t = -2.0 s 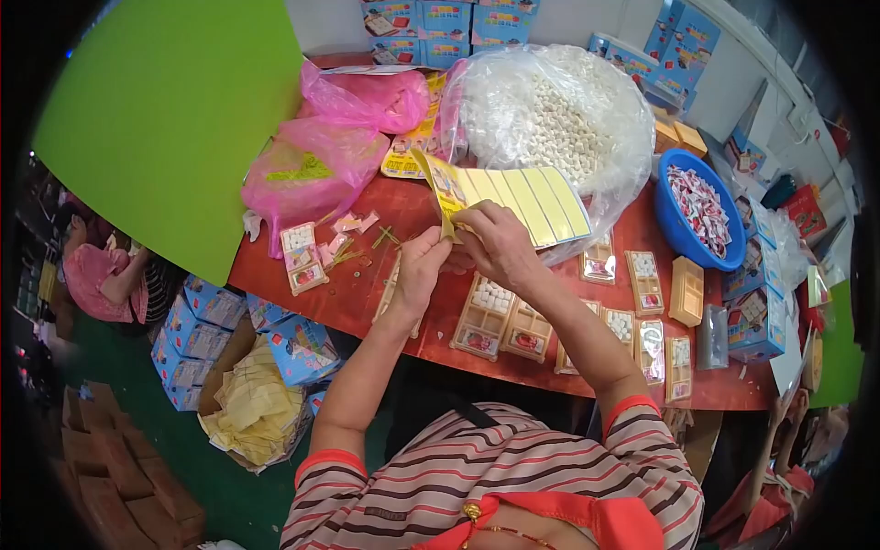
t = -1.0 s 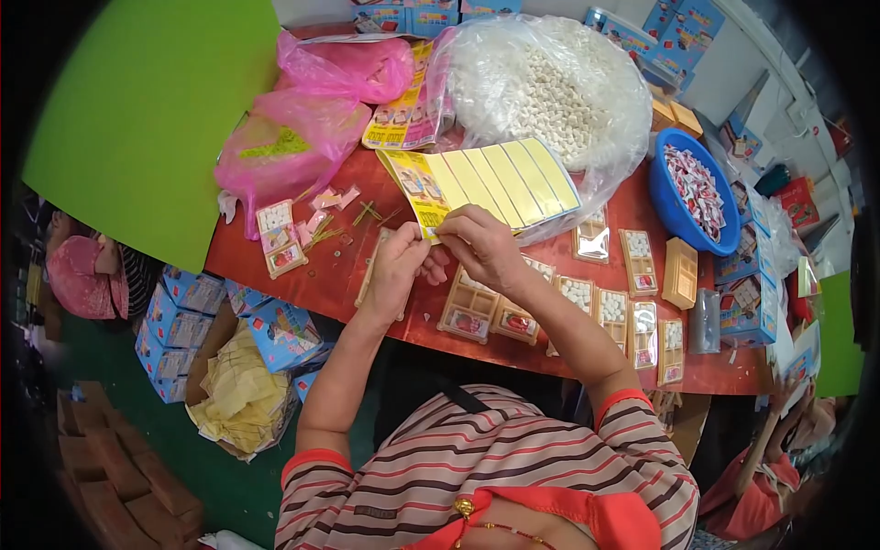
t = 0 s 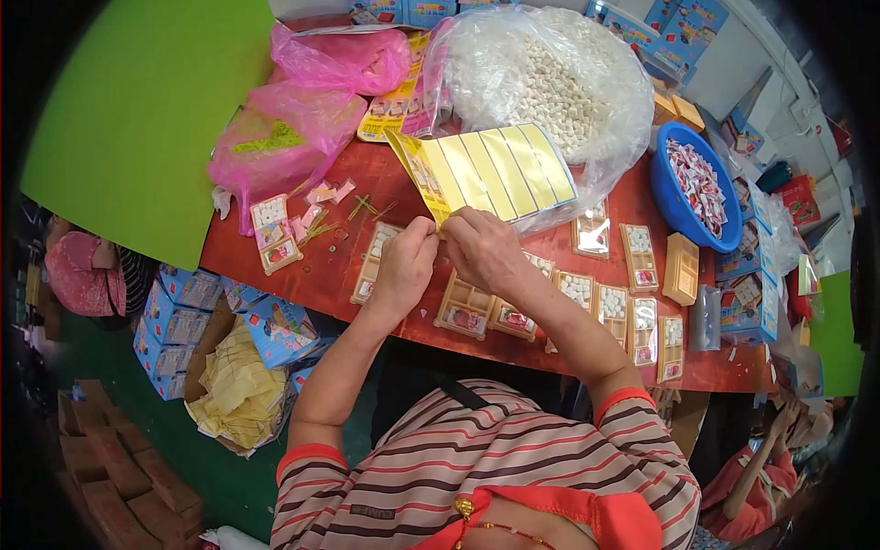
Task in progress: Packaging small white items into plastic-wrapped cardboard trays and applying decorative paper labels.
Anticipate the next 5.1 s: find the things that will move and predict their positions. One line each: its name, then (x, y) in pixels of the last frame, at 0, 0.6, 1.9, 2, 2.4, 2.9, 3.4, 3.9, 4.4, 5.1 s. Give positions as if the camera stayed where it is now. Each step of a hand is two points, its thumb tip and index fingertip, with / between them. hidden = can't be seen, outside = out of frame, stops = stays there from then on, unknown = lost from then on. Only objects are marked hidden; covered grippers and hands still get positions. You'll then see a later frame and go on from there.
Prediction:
yellow label backing sheet: (484, 173) (485, 173) (470, 186) (471, 187) (466, 191) (465, 188) (467, 186) (460, 179) (474, 124) (469, 126)
yellow printed label: (417, 176) (419, 174) (389, 189) (387, 192) (382, 196) (383, 196) (393, 188) (461, 149) (600, 76) (420, 282)
yellow printed label: (429, 173) (430, 172) (404, 188) (403, 191) (398, 194) (401, 194) (405, 187) (417, 168) (425, 96) (418, 102)
left hand: (433, 233)/(435, 236) (438, 228)/(439, 233) (408, 235)/(418, 243) (402, 235)/(415, 242) (393, 242)/(411, 245) (398, 245)/(413, 247) (412, 248)/(418, 251) (392, 203)/(407, 206) (374, 120)/(383, 120) (399, 266)/(409, 240)
right hand: (450, 239)/(451, 233) (449, 236)/(452, 232) (423, 247)/(417, 237) (422, 248)/(418, 237) (420, 244)/(417, 241) (419, 252)/(417, 242) (426, 251)/(429, 246) (507, 146)/(499, 148) (655, 105)/(643, 98) (449, 251)/(440, 241)

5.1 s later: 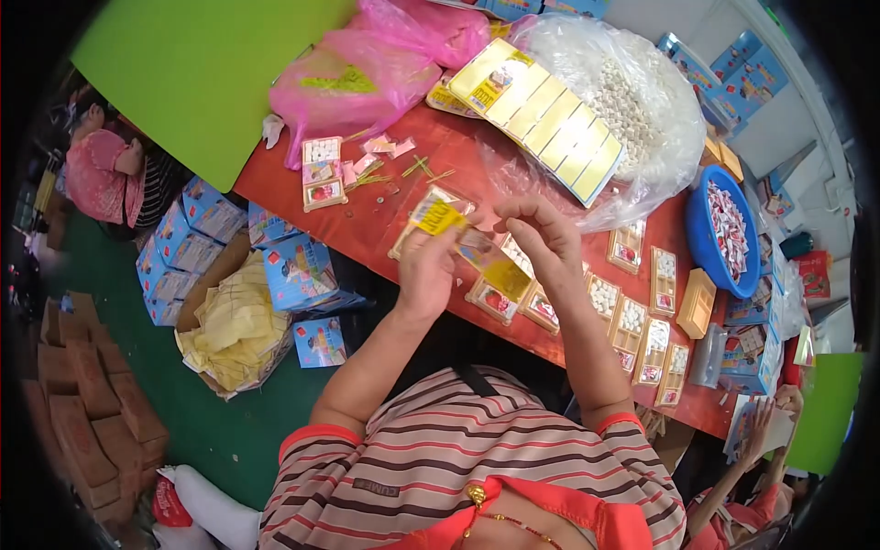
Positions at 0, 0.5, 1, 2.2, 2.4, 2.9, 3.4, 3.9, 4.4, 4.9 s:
yellow printed label: (473, 247) (428, 279) (411, 280) (425, 263) (427, 254) (433, 225) (427, 233) (422, 232) (435, 237) (433, 243)
left hand: (455, 228)/(468, 205) (395, 263)/(409, 241) (407, 290)/(425, 269) (383, 264)/(395, 265) (383, 231)/(379, 231) (393, 199)/(385, 202) (390, 213)/(386, 212) (379, 214)/(365, 189) (446, 283)/(438, 235) (442, 287)/(433, 238)
right hand: (510, 223)/(502, 212) (460, 284)/(467, 282) (451, 296)/(450, 292) (465, 280)/(460, 267) (465, 271)/(460, 248) (471, 240)/(469, 225) (463, 243)/(454, 234) (464, 250)/(447, 238) (470, 206)/(470, 199) (456, 210)/(457, 208)

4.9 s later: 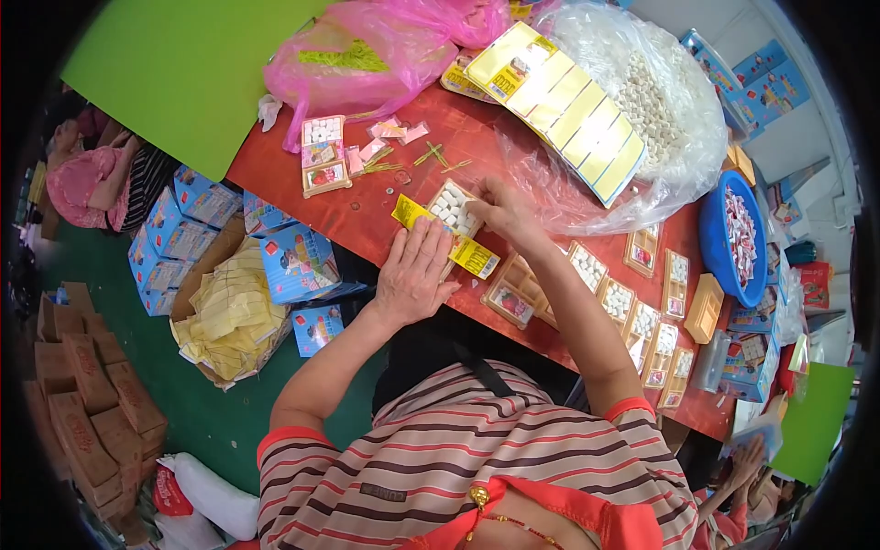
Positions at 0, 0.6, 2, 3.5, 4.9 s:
yellow printed label: (445, 238) (441, 260) (438, 272) (439, 314) (431, 282)
wrapped tan tray of white pieces: (444, 224) (444, 240) (425, 269) (430, 301) (431, 269)
left hand: (454, 285)/(447, 234) (431, 276)/(430, 241) (404, 272)/(407, 254) (414, 321)/(429, 280) (412, 299)/(418, 281)
right hand: (471, 203)/(472, 200) (471, 230)/(462, 214) (462, 292)/(449, 279) (437, 303)/(442, 288) (439, 289)/(430, 263)

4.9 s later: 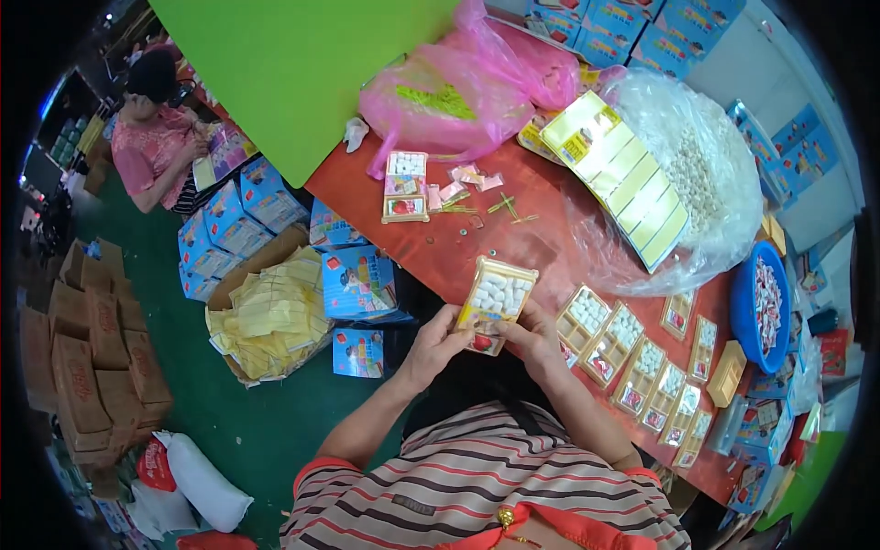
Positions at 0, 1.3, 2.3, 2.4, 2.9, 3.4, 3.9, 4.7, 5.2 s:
yellow printed label: (490, 319) (467, 206) (470, 217) (470, 217) (460, 205) (450, 192) (445, 190) (436, 185) (436, 185)
wrapped tan tray of white pieces: (492, 307) (467, 205) (471, 213) (471, 213) (469, 207) (449, 186) (411, 170) (436, 185) (436, 185)
wrapped tan tray of white pieces: (576, 327) (576, 327) (576, 327) (576, 327) (576, 327) (569, 336) (572, 328) (551, 297) (525, 292)
left hand: (470, 332)/(477, 317) (442, 253)/(441, 229) (447, 233)/(451, 216) (446, 229)/(447, 210) (485, 246)/(475, 199) (460, 224)/(456, 186) (436, 195)/(419, 165) (539, 347)/(558, 307) (522, 346)/(532, 301)
right hand: (497, 325)/(491, 302) (487, 202)/(490, 189) (495, 230)/(488, 213) (508, 226)/(503, 210) (543, 273)/(541, 257) (565, 302)/(564, 286) (586, 325)/(587, 305) (568, 360)/(593, 330) (599, 303)/(606, 287)

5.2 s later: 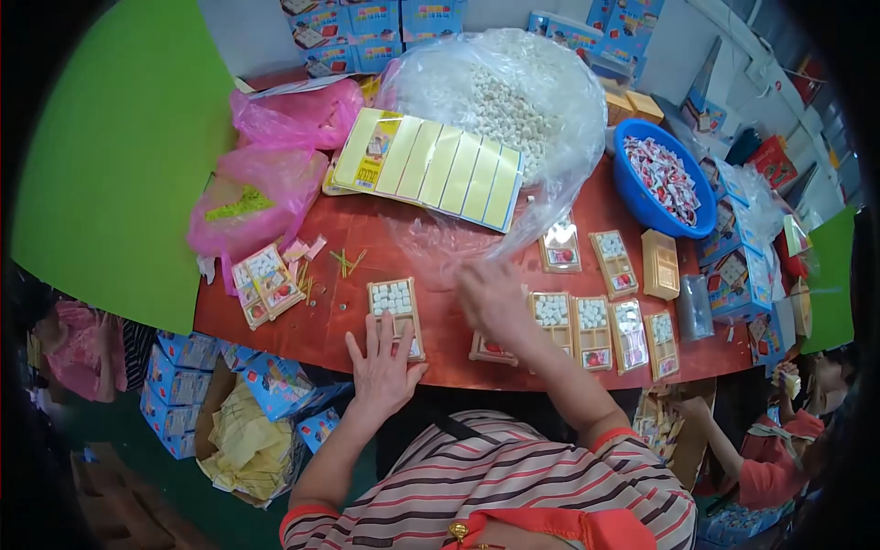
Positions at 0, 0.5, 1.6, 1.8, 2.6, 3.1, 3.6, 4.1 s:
yellow label backing sheet: (429, 165) (429, 164) (437, 173) (435, 174) (429, 181) stops
yellow printed label: (377, 148) (378, 150) (377, 162) (376, 164) (370, 172) stops
left hand: (422, 366)/(407, 324) (362, 218)/(366, 213) (374, 198)/(386, 199) (370, 194)/(385, 198) (359, 208)/(378, 205) (357, 210)/(373, 212) (358, 218)/(374, 213) (362, 219)/(376, 214)
right hand: (462, 293)/(459, 276) (430, 216)/(422, 180) (386, 197)/(387, 193) (386, 197)/(387, 197) (383, 203)/(383, 208) (373, 215)/(374, 213) stops

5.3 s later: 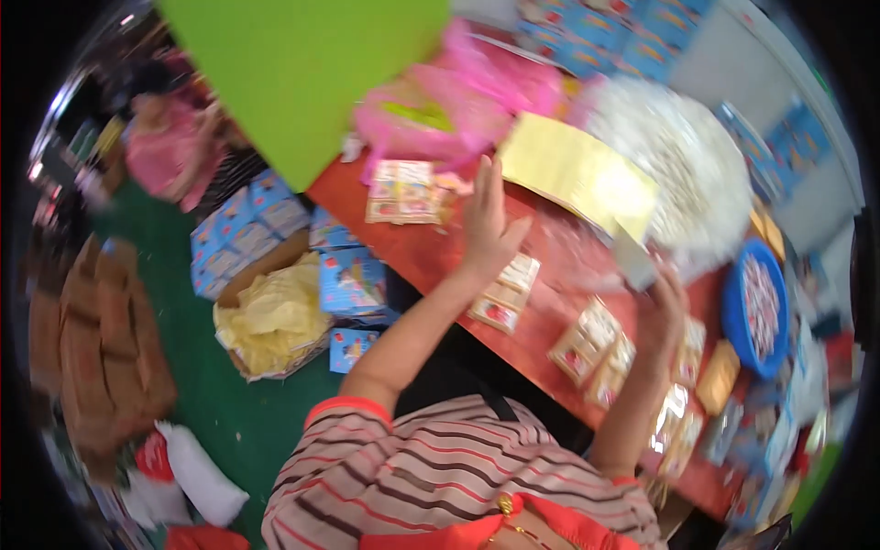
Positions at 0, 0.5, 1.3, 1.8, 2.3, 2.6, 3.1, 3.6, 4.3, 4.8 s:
yellow printed label: (633, 256) (530, 320) (485, 361) (529, 284) (496, 289) (496, 291) (498, 292) (502, 296) (485, 343) (487, 336)
wrapped tan tray of white pieces: (505, 291) (505, 291) (505, 291) (505, 291) (505, 291) (505, 291) (505, 291) (507, 290) (492, 331) (493, 328)
left hand: (526, 220)/(492, 159) (528, 298)/(546, 290) (446, 336)/(451, 306) (485, 333)/(491, 315) (482, 336)/(493, 321) (491, 327)/(498, 308) (497, 323)/(501, 300) (496, 332)/(502, 303) (467, 375)/(480, 349) (465, 362)/(465, 334)
right hand: (651, 277)/(643, 268) (573, 301)/(565, 294) (510, 368)/(514, 365) (550, 291)/(549, 297) (516, 288)/(518, 287) (517, 290)/(520, 287) (529, 289)/(532, 280) (528, 281)/(530, 267) (516, 311)/(524, 309) (514, 313)/(512, 301)

